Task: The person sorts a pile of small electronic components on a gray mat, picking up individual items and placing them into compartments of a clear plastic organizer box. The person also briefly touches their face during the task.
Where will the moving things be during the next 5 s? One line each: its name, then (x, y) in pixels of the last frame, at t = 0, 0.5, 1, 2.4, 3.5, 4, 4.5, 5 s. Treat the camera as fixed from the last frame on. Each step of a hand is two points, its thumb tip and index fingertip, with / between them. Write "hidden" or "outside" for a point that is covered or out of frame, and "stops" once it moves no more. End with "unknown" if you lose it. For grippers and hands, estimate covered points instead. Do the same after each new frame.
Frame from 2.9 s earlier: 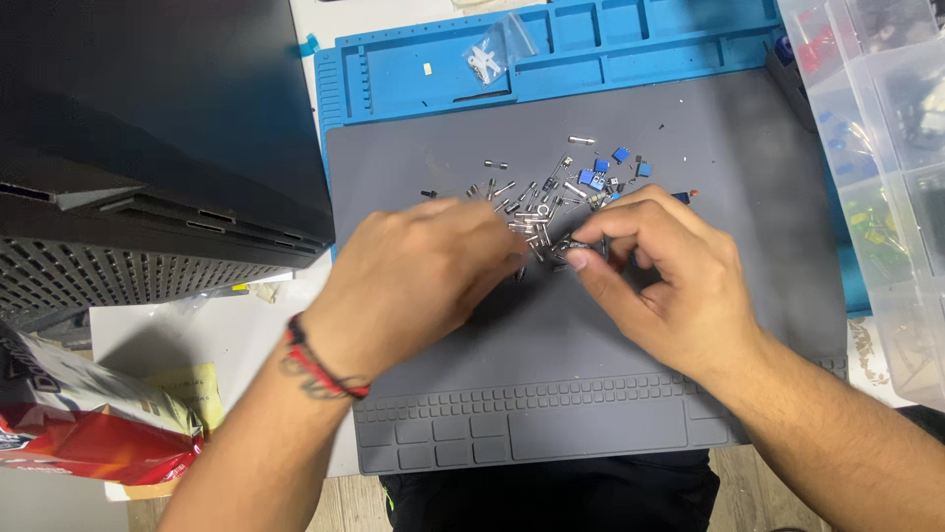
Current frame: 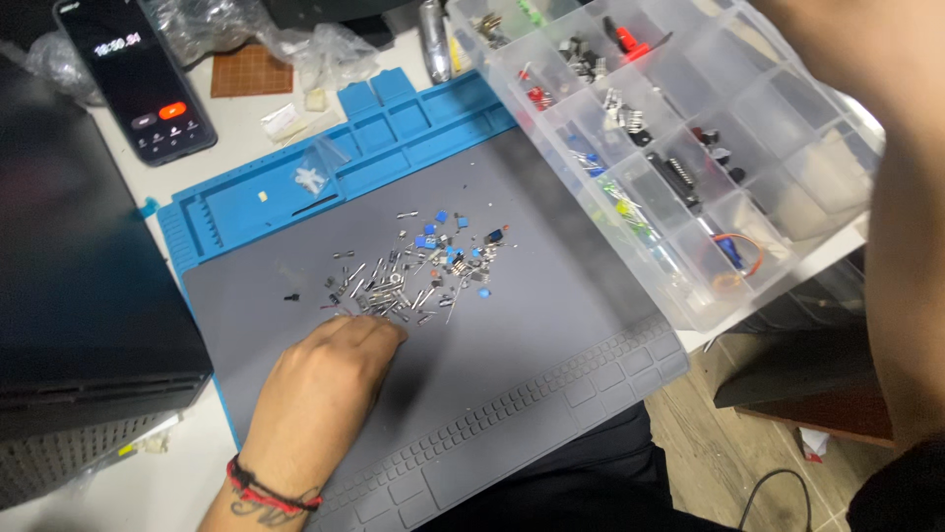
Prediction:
dark cylindrical capacitor with stripe: hidden hidden hidden (407, 309) (405, 308) (394, 295) (380, 292) (385, 292)
left hand: (369, 373)/(391, 360) (412, 342)/(405, 321) (408, 325)/(388, 309) (408, 325)/(409, 306) (399, 320)/(405, 304) (392, 314)/(392, 294) (383, 309)/(380, 291) (382, 310)/(382, 294)

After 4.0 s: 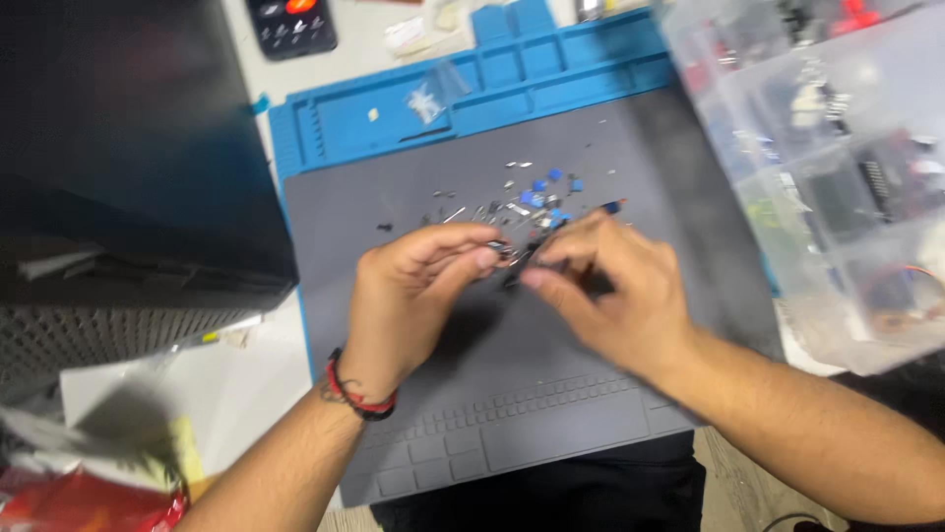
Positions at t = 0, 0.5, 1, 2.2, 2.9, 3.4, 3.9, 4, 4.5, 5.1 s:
dark cylindrical capacitor with stripe: (498, 247) (481, 241) (484, 242) (481, 240) (483, 239) (484, 240) (482, 232) (480, 227) (496, 241) (498, 241)
left hand: (491, 267)/(496, 245) (481, 259)/(480, 240) (478, 260)/(480, 243) (475, 258)/(480, 247) (478, 258)/(480, 247) (480, 260)/(483, 248) (478, 249)/(483, 239) (476, 246)/(485, 236) (492, 263)/(498, 245) (493, 260)/(501, 249)
right hand: (529, 285)/(549, 276) outside outside (662, 455)/(651, 475) (621, 437)/outside (666, 434)/(666, 411) (513, 279)/(512, 241) (508, 262)/(507, 227) (510, 251)/(518, 245) (516, 251)/(523, 252)

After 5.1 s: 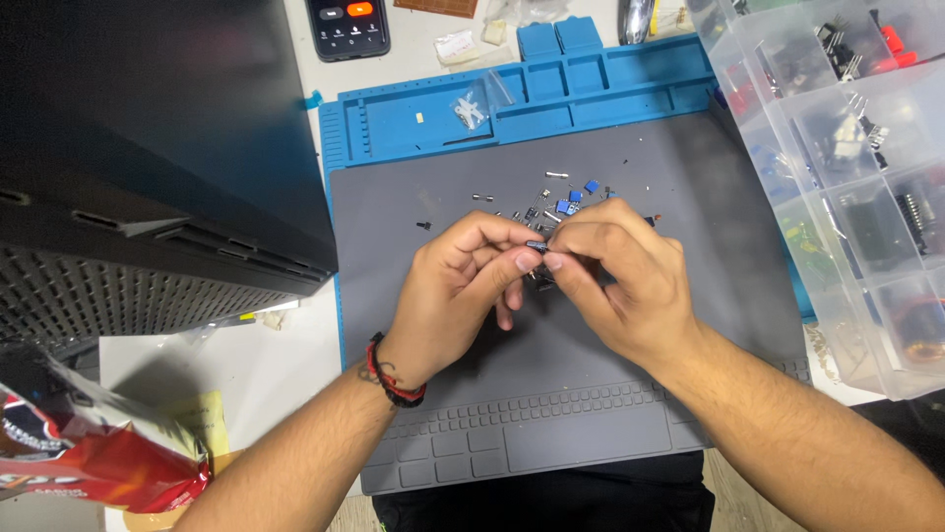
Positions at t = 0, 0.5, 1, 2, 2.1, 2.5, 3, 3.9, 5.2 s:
left hand: (531, 262)/(539, 253) (521, 248)/(540, 240) (517, 283)/(518, 271) (504, 246)/(489, 247) (504, 244)/(490, 254) (480, 244)/(483, 264) (507, 275)/(520, 267) (517, 282)/(519, 262) (513, 290)/(510, 285)
right hand: (555, 256)/(561, 257) (579, 240)/(567, 238) (560, 249)/(551, 235) (567, 234)/(550, 228) (568, 234)/(550, 229) (544, 293)/(545, 276) (543, 293)/(546, 287) (541, 283)/(542, 268) (533, 292)/(534, 282)

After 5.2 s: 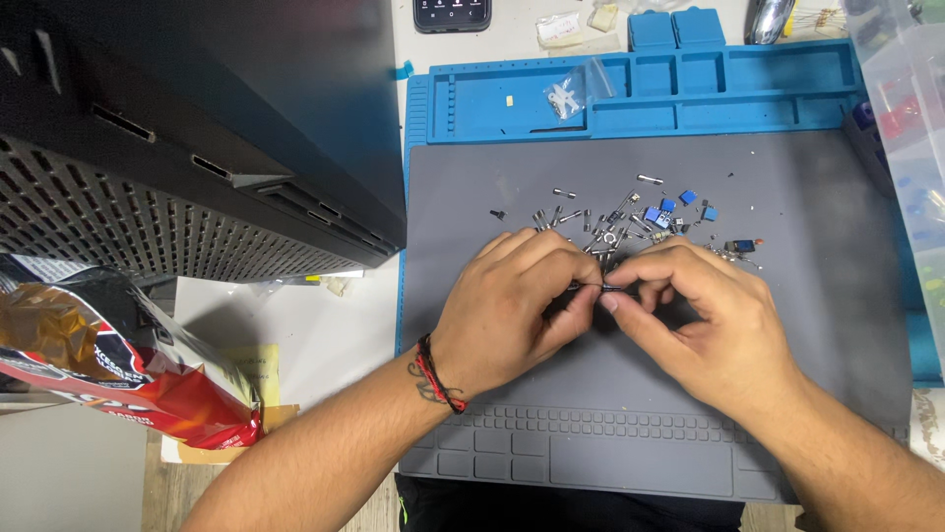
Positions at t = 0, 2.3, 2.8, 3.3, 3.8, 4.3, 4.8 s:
black capacitor with silver top: hidden hidden (555, 285) (551, 274) (590, 266) (608, 258) (682, 219)
left hand: (593, 298)/(591, 292) (592, 286)/(588, 277) (542, 231)/(533, 220) (535, 225)/(540, 202) (570, 255)/(568, 251) (576, 275)/(602, 245) (513, 253)/(549, 242)

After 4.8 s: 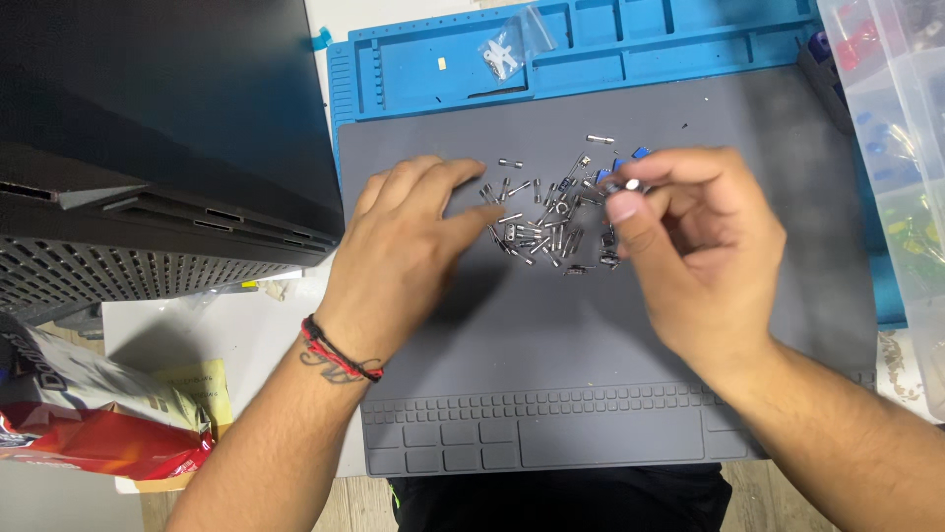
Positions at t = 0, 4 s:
left hand: (460, 236)/(497, 219) (533, 271)/(518, 255)
right hand: (619, 202)/(637, 181) (938, 368)/(930, 303)

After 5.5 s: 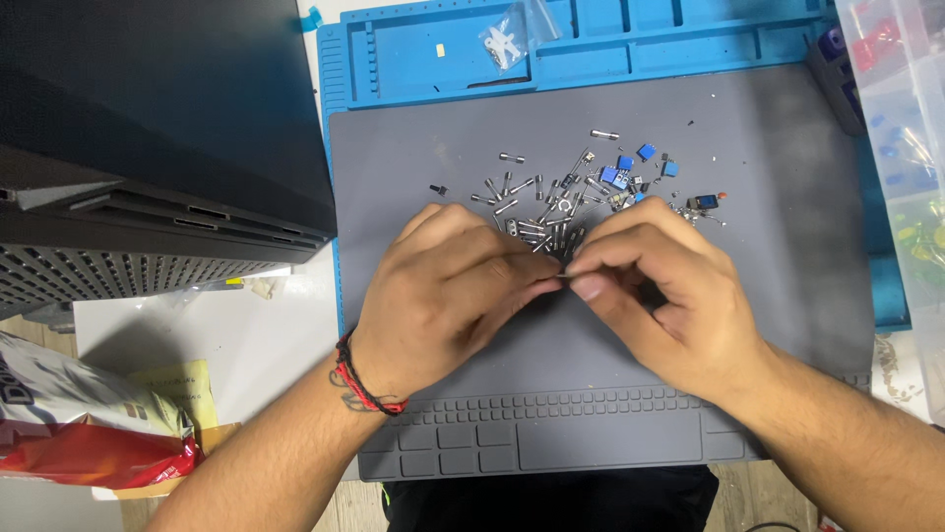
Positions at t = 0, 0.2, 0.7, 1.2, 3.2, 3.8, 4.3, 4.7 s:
left hand: (555, 287)/(555, 278) (558, 287)/(553, 271) (552, 286)/(560, 276) (553, 284)/(555, 273) (474, 245)/(529, 217) (470, 247)/(516, 211) (485, 252)/(530, 224) (499, 255)/(537, 226)
right hand: (585, 286)/(578, 275) (582, 291)/(577, 261) (588, 282)/(578, 268) (580, 297)/(583, 271) (736, 375)/(787, 301) (646, 209)/(623, 200) (636, 211)/(626, 192) (625, 218)/(634, 214)

